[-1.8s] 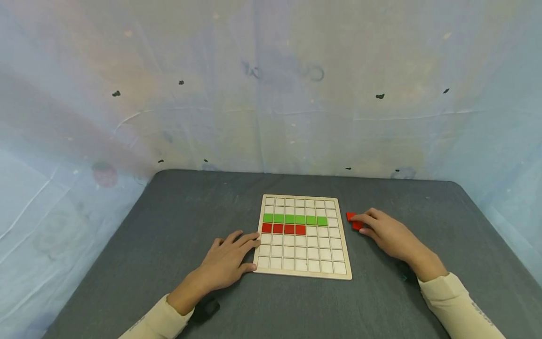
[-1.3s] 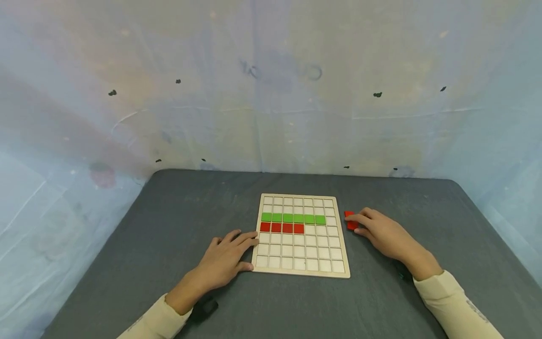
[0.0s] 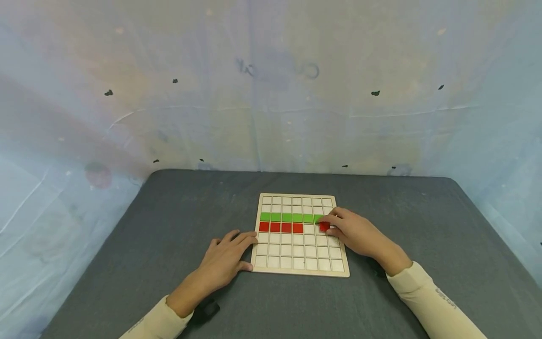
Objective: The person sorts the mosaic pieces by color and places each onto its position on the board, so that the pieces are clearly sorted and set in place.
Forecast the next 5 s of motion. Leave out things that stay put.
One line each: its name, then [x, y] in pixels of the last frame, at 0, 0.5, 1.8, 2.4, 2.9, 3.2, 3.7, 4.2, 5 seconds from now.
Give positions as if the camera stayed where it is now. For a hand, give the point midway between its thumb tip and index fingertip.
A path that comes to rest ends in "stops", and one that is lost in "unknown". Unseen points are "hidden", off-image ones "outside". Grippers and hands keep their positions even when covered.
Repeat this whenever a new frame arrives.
red square mosaic tile: [324, 226] [312, 228] [306, 224] [309, 228] stops
right hand: [319, 230] [307, 232] [300, 228] [303, 231] [305, 233] [305, 233] [321, 222] [344, 215] [344, 216]

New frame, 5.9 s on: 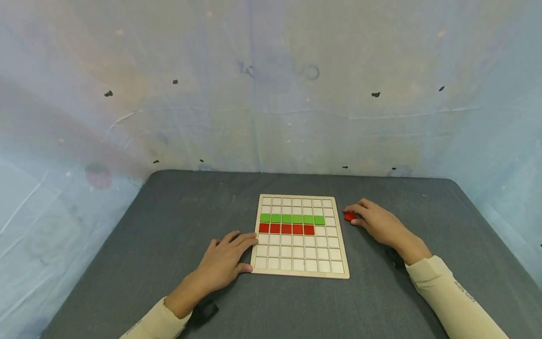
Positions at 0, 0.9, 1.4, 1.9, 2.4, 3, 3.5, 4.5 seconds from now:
red square mosaic tile: [350, 216] [348, 217] [341, 217] [330, 224] [323, 225] [322, 229] stops
right hand: [345, 218] [343, 218] [337, 219] [326, 228] [318, 230] stops

